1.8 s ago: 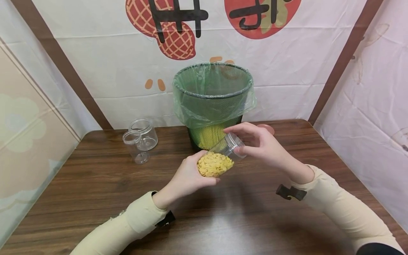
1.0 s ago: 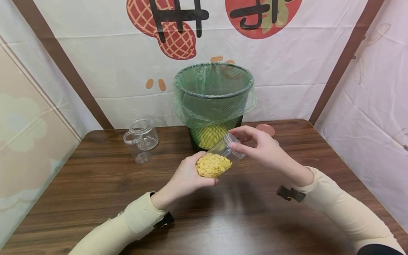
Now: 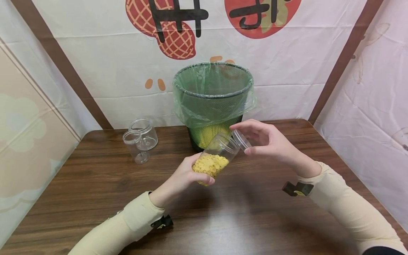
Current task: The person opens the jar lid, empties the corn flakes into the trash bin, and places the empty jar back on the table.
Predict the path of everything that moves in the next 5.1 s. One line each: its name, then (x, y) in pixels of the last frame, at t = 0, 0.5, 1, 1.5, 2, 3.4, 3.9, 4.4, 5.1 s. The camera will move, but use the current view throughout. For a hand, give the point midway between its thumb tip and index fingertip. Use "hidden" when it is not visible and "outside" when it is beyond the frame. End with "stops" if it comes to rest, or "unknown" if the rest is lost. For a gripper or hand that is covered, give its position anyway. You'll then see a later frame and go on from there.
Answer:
tall clear plastic jar: (215, 157) (208, 150) (201, 149) (192, 148) (182, 147) (173, 144) (173, 143) (172, 141) (171, 129)
clear plastic jar lid: (242, 140) (249, 139) (257, 143) (265, 146) (271, 150) (275, 155) stops
left hand: (206, 172) (202, 164) (195, 162) (187, 160) (179, 159) (171, 156) (170, 156) (169, 154) (168, 143)
right hand: (230, 140) (238, 137) (244, 140) (251, 144) (257, 149) (264, 156) (264, 156) (263, 155) (261, 112)

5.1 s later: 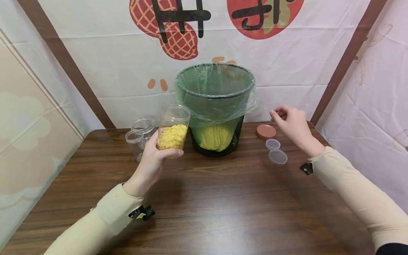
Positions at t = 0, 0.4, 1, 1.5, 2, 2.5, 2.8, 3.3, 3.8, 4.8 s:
tall clear plastic jar: (173, 128) (173, 121) (169, 106) (166, 90) (166, 80) (169, 74) (172, 71) (177, 69) (181, 69) (184, 70)
left hand: (170, 142) (170, 135) (168, 120) (161, 103) (157, 95) (160, 85) (158, 78) (161, 71) (166, 69) (169, 68)
right hand: (262, 112) (253, 84) (243, 78) stops

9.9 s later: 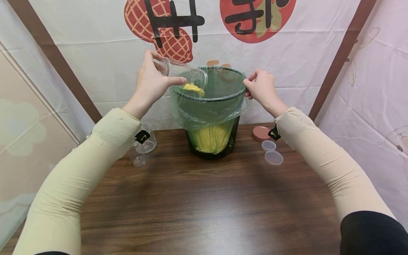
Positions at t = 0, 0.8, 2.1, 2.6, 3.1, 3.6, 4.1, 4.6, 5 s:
tall clear plastic jar: (184, 74) (184, 72) (185, 72) (191, 66) stops
left hand: (168, 69) (169, 67) (172, 56) (174, 54) (178, 57) stops

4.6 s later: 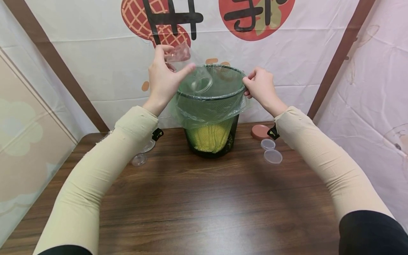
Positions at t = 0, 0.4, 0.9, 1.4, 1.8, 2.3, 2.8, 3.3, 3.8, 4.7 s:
tall clear plastic jar: (189, 67) (190, 66) (189, 68) (189, 66) (187, 69) (188, 64) (183, 67) (182, 65) (179, 66) (160, 70)
left hand: (177, 57) (176, 55) (176, 56) (175, 55) (175, 59) (173, 55) (171, 58) (169, 60) (163, 70) (150, 85)
right hand: (239, 79) (238, 80) (238, 79) (239, 79) (239, 79) (239, 80) (239, 79) (239, 75) (242, 75) (243, 89)

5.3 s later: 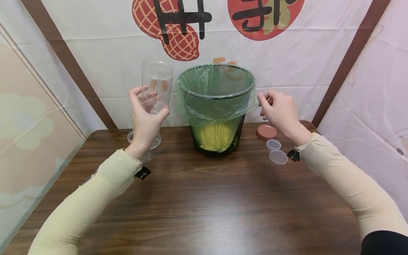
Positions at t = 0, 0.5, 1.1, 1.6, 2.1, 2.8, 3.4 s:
tall clear plastic jar: (156, 88) (142, 105) (127, 123) (123, 136) (118, 145) (128, 152) hidden
left hand: (150, 98) (140, 113) (128, 129) (124, 142) (120, 149) (125, 158) unknown
right hand: (250, 100) (249, 109) (251, 120) (252, 126) (253, 128) (251, 130) unknown

